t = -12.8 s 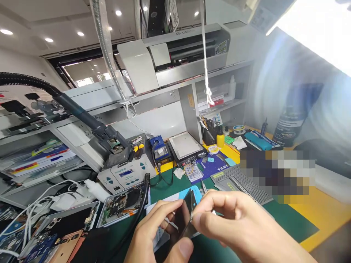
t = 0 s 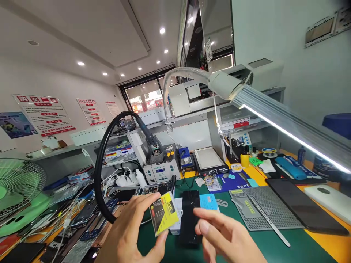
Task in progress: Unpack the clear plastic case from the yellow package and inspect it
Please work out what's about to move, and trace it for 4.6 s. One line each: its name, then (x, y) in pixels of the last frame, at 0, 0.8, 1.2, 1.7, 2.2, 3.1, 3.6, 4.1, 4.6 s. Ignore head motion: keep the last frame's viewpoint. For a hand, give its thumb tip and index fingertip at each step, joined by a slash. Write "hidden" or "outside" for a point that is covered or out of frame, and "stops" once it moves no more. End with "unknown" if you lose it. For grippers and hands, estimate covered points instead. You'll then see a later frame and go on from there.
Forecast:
small clear plastic case with yellow label: (164, 213) (173, 220) (206, 222) (215, 212) (206, 203) (197, 180) stops
left hand: (156, 224)/(157, 198) (166, 229)/(172, 204) (199, 236)/(204, 204) (210, 226)/(212, 197) (201, 204)/(200, 184) (192, 177)/(200, 175) (189, 178)/(197, 172) (189, 178)/(197, 176) (189, 179)/(201, 180)

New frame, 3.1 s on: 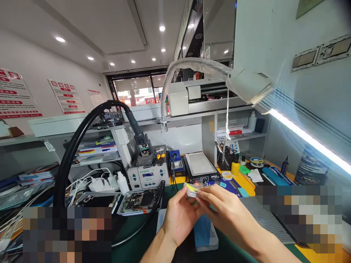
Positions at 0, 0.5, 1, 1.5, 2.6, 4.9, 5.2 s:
small clear plastic case with yellow label: (194, 191) (191, 192) (192, 193) (192, 193) (193, 196) (185, 195) (185, 195)
left hand: (188, 186)/(197, 184) (185, 188)/(193, 181) (183, 187)/(193, 185) (184, 189)/(198, 190) (186, 190)/(197, 187) (177, 182)/(192, 187) (177, 181)/(193, 188)
right hand: (201, 200)/(197, 199) (201, 208)/(195, 199) (201, 188)/(197, 186) (197, 170)/(197, 171) (202, 185)/(204, 186) unknown

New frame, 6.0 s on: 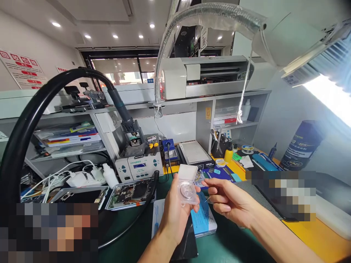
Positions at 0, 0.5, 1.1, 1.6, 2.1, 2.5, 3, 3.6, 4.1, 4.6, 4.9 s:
left hand: (179, 174)/(194, 182) (183, 174)/(197, 186) (182, 175)/(196, 188) (182, 174)/(193, 192) unknown
right hand: (204, 177)/(206, 182) (200, 179)/(201, 186) (185, 180)/(190, 195) (185, 186)/(187, 197) (183, 191)/(185, 205) (186, 202)/(182, 208) (189, 207)/(185, 210) (201, 203)/(199, 213) (205, 193)/(212, 206) (200, 183)/(204, 193) (199, 186)/(200, 189)

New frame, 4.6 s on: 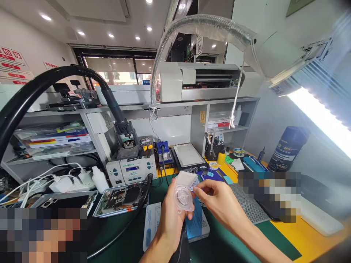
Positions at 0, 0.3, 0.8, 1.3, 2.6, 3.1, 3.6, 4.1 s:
left hand: (177, 179)/(190, 188) (179, 179)/(189, 186) (178, 181)/(189, 196) (177, 181)/(189, 193) (177, 181)/(189, 191) (175, 181)/(188, 193) (175, 181)/(187, 193) (172, 181)/(187, 189)
right hand: (194, 186)/(197, 196) (193, 190)/(194, 193) (189, 189)/(191, 194) (189, 188)/(190, 190) (179, 182)/(185, 194) (174, 184)/(182, 200) (174, 191)/(183, 207) (174, 198)/(177, 215)

